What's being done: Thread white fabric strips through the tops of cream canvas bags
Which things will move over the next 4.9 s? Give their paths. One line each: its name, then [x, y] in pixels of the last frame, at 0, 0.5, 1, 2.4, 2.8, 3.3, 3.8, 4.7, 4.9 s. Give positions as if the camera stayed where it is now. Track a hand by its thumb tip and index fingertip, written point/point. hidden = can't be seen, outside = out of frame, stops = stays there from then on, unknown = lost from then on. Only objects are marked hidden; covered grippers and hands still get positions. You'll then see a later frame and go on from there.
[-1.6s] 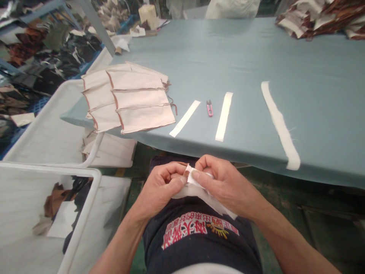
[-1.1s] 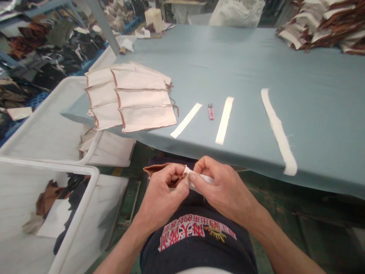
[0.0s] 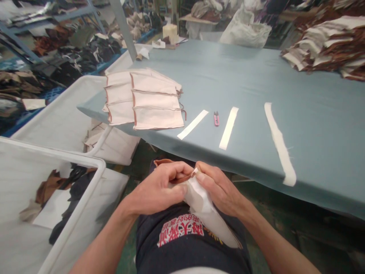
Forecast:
cream canvas bag with brown lining: [205, 212] [189, 210] [185, 200] [187, 194] [187, 194] [190, 194] [192, 188] [191, 203] [208, 206]
white fabric strip: [198, 196] [193, 197] [191, 197] [190, 202] [192, 209] [194, 209] [202, 241] [201, 216] [251, 195]
left hand: [190, 191]/[196, 188] [191, 181]/[187, 190] [184, 181]/[185, 187] [193, 180]/[175, 193] [192, 194]/[183, 200] [197, 186]/[178, 200] [201, 221]/[184, 240] [199, 185]/[185, 191] [184, 152]/[181, 177]
right hand: [195, 171]/[206, 185] [193, 176]/[192, 163] [194, 181]/[204, 183] [193, 181]/[202, 195] [195, 187]/[200, 201] [198, 184]/[206, 200] [210, 222]/[212, 237] [197, 181]/[216, 193] [228, 159]/[246, 179]

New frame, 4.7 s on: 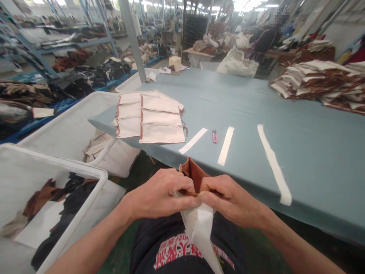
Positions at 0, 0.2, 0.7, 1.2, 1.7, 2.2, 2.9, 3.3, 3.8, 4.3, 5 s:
cream canvas bag with brown lining: [194, 215] [209, 216] [199, 228] [190, 231] [185, 234] [191, 228] [204, 222] [207, 221] [199, 225] [186, 225] [177, 235]
white fabric strip: [203, 227] [245, 206] [226, 214] [218, 242] [207, 246] [205, 244] [215, 238] [218, 237] [210, 243] hidden hidden
left hand: [201, 198]/[188, 203] [190, 167]/[185, 189] [202, 201]/[197, 201] [193, 197]/[191, 203] [187, 194]/[184, 205] [186, 184]/[184, 196] [193, 189]/[191, 194] [202, 197]/[192, 200] [197, 190]/[189, 195] [184, 180]/[182, 200] [180, 199]/[182, 202]
right hand: [200, 193]/[216, 205] [226, 174]/[242, 193] [217, 173]/[218, 185] [203, 197]/[207, 197] [199, 190]/[200, 198] [198, 189]/[197, 192] [203, 188]/[206, 194] [209, 194]/[216, 201] [197, 190]/[213, 199] [209, 175]/[220, 186] [196, 177]/[194, 185]

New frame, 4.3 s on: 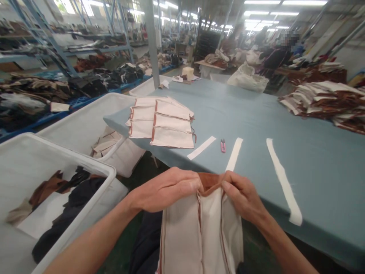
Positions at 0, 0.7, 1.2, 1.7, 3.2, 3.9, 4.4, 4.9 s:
cream canvas bag with brown lining: [200, 228] [189, 238] [191, 236] [201, 229] [208, 213] [209, 215] [195, 226] [179, 235]
left hand: [202, 183]/[198, 202] [196, 201]/[196, 205] [192, 195]/[199, 203] [194, 189]/[198, 192] [203, 190]/[201, 197] [215, 190]/[209, 196] [189, 170]/[185, 201] [190, 204]/[185, 206]
right hand: [222, 181]/[232, 195] [208, 183]/[205, 191] [204, 193]/[207, 200] [210, 190]/[208, 198] [214, 192]/[213, 198] [215, 191]/[230, 200] [223, 188]/[234, 206] [197, 182]/[204, 195]

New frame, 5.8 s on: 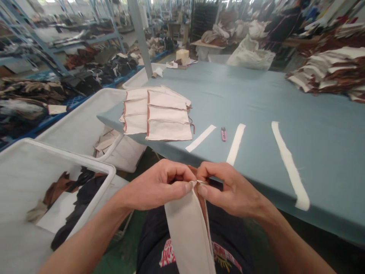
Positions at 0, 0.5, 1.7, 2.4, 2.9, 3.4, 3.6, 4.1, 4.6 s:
cream canvas bag with brown lining: [189, 228] [198, 218] [194, 191] [184, 189] [178, 194] [190, 216] [193, 218] [193, 217] [189, 215]
white fabric strip: [201, 138] [201, 138] [201, 138] [200, 141] [208, 162] [214, 186] [216, 188] [214, 187] [219, 192]
left hand: [197, 188]/[194, 196] [197, 170]/[188, 187] [186, 168]/[185, 182] [179, 170]/[179, 184] [175, 161]/[174, 163] [199, 173]/[196, 166] [205, 178]/[201, 182] [206, 178]/[196, 191] [200, 177]/[192, 191]
right hand: [197, 186]/[205, 191] [194, 171]/[196, 168] [204, 155]/[203, 156] [208, 129]/[210, 131] [217, 146]/[213, 153] [212, 167]/[207, 179] [215, 171]/[211, 184] [214, 169]/[206, 181] [215, 180]/[214, 183]

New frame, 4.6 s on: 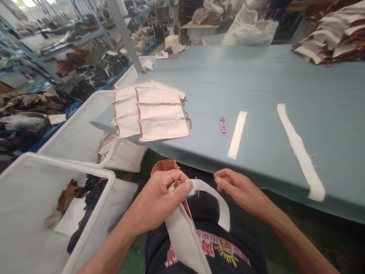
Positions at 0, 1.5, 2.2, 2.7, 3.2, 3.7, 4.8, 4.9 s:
cream canvas bag with brown lining: [182, 228] [172, 213] [187, 206] [184, 201] [184, 203] [183, 202] [183, 249] [182, 254]
white fabric strip: [217, 198] [184, 190] [196, 194] [193, 190] [194, 191] [186, 199] [194, 249] [196, 258]
left hand: [194, 182]/[186, 199] [158, 172]/[160, 187] [183, 182]/[191, 200] [180, 180]/[185, 198] [184, 187]/[189, 192] [177, 190]/[190, 191] [177, 203]/[182, 218] [175, 206]/[184, 223]
right hand: [213, 181]/[214, 183] [182, 181]/[190, 193] [193, 184]/[198, 196] [190, 181]/[196, 192] [188, 181]/[193, 190] [186, 183]/[194, 194] [190, 204]/[172, 181] [189, 207]/[178, 198]

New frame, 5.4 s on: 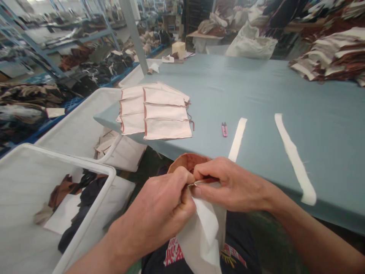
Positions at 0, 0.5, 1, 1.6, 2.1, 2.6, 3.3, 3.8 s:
cream canvas bag with brown lining: [197, 225] [189, 218] [187, 223] [194, 230] [193, 230] [190, 233] [191, 250] [183, 247]
white fabric strip: [208, 221] [200, 228] [205, 234] [209, 243] [207, 243] [203, 243] [218, 255] [204, 244]
left hand: [181, 189]/[192, 194] [185, 195]/[197, 196] [185, 198]/[194, 194] [202, 204]/[185, 218] [199, 207]/[190, 219] [196, 203]/[187, 224] [200, 214]/[191, 232] [193, 191]/[171, 213]
right hand: [194, 187]/[211, 196] [196, 190]/[205, 197] [204, 196]/[205, 206] [206, 196]/[205, 207] [220, 198]/[207, 211] [210, 196]/[207, 211] [201, 211]/[216, 217] [191, 194]/[206, 203]

